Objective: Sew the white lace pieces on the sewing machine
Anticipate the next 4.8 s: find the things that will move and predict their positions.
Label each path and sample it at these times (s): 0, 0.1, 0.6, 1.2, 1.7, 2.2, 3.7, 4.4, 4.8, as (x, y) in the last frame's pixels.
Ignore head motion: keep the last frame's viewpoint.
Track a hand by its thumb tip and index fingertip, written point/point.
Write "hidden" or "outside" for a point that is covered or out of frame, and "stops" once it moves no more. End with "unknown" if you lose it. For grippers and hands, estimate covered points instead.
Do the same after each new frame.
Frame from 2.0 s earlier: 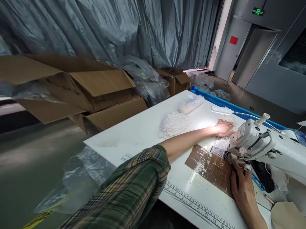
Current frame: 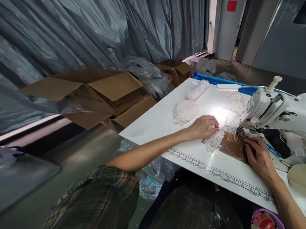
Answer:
white lace piece: (214, 138) (217, 142) (224, 148) (219, 143) (223, 146) (221, 139) (223, 137) stops
left hand: (219, 130)/(217, 132) (225, 141)/(222, 142) (219, 133)/(219, 129) (230, 138)/(231, 138) (233, 138)/(233, 140) (233, 131)/(227, 134) (229, 141)/(228, 144) stops
right hand: (245, 144)/(241, 140) (242, 146)/(238, 139) (233, 152)/(228, 147) (245, 140)/(241, 138) (234, 144)/(233, 146) (227, 142)/(231, 147) (240, 146)/(232, 141) (243, 142)/(236, 135) (240, 145)/(233, 138)

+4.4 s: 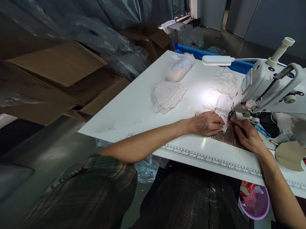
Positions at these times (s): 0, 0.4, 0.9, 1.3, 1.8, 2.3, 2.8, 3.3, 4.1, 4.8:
white lace piece: (215, 124) (215, 124) (215, 124) (216, 121) (216, 121) (216, 120) (216, 120) (216, 119) (217, 116) (217, 111)
left hand: (220, 129)/(220, 131) (221, 129)/(220, 131) (221, 130)/(220, 132) (223, 125)/(222, 121) (224, 131)/(223, 122) (225, 124)/(222, 122) (224, 123)/(227, 121) (224, 122)/(227, 122) (225, 122)/(225, 124) (227, 117)/(224, 118)
right hand: (235, 126)/(228, 119) (232, 130)/(224, 123) (233, 134)/(223, 129) (232, 135)/(222, 131) (232, 135)/(222, 130) (232, 134)/(223, 129) (231, 133)/(223, 127) (232, 133)/(223, 127) (232, 133)/(223, 127) (236, 127)/(229, 119)

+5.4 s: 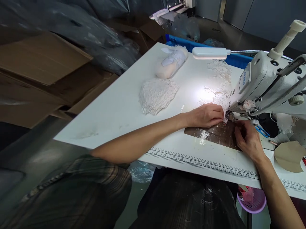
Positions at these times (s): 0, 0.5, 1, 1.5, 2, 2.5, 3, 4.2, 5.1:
white lace piece: (214, 107) (215, 107) (216, 108) (216, 107) (216, 107) (217, 106) (215, 104) (213, 103) (217, 114)
blue-handled scissors: (261, 131) (261, 131) (261, 131) (261, 131) (261, 131) (261, 131) (262, 125) (229, 116) (262, 119)
left hand: (222, 119)/(222, 121) (223, 119)/(223, 121) (224, 121)/(223, 123) (222, 120)/(222, 122) (224, 121)/(223, 122) (223, 123)/(222, 125) (221, 121)/(225, 125) (224, 117)/(227, 106) (223, 111)/(222, 112)
right hand: (236, 128)/(233, 123) (228, 132)/(222, 124) (229, 133)/(222, 125) (237, 123)/(228, 120) (233, 127)/(225, 121) (232, 129)/(224, 123) (254, 126)/(253, 129) (227, 117)/(230, 121) (247, 125)/(246, 120)

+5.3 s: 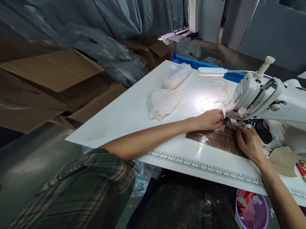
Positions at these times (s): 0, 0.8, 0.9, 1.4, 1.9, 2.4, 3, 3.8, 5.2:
white lace piece: (215, 121) (216, 113) (216, 112) (215, 112) (215, 113) (216, 113) (215, 111) (214, 109) (217, 108)
left hand: (222, 122)/(221, 124) (220, 123)/(221, 125) (220, 123)/(220, 125) (219, 126)/(220, 129) (220, 127)/(220, 129) (221, 126)/(221, 128) (218, 128)/(219, 130) (217, 130)/(220, 127) (221, 104)/(218, 104)
right hand: (237, 130)/(234, 129) (233, 134)/(229, 130) (232, 134)/(227, 130) (228, 133)/(223, 128) (234, 130)/(226, 124) (230, 133)/(223, 128) (228, 134)/(222, 128) (227, 134)/(223, 127) (232, 135)/(232, 130)

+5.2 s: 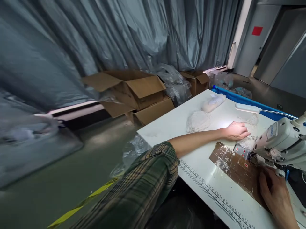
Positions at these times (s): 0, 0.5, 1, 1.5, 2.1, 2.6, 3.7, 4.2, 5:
white lace piece: hidden (200, 123) (217, 159) (217, 159) (219, 161) (241, 176) (236, 165) (233, 162) (235, 162)
left hand: (248, 135)/(245, 135) (205, 122)/(203, 121) (214, 130)/(213, 125) (211, 133)/(209, 121) (224, 149)/(221, 147) (248, 189)/(249, 183) (242, 166)/(246, 162) (244, 168)/(246, 168) (242, 164)/(234, 167)
right hand: (257, 174)/(257, 167) (256, 174)/(256, 166) (255, 173)/(255, 166) (256, 172)/(255, 166) (257, 174)/(253, 167) (243, 193)/(237, 179) (252, 164)/(251, 170) (246, 171)/(242, 170) (250, 172)/(243, 162)

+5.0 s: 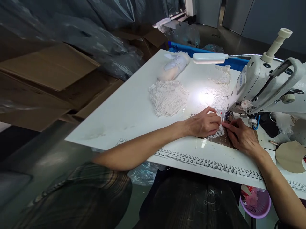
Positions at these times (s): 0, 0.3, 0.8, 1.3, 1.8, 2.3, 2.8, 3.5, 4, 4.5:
left hand: (219, 126)/(214, 131) (219, 128)/(219, 132) (220, 128)/(219, 131) (220, 129)/(221, 131) (219, 130)/(222, 132) (221, 127)/(220, 126) (221, 127)/(221, 126) (221, 121)/(224, 122) stops
right hand: (228, 130)/(221, 123) (228, 130)/(221, 122) (232, 130)/(223, 123) (233, 131)/(223, 124) (230, 135)/(220, 132) (228, 137)/(220, 131) (227, 137)/(219, 130) (228, 136)/(220, 127) (228, 134)/(221, 127) (229, 133)/(221, 127)

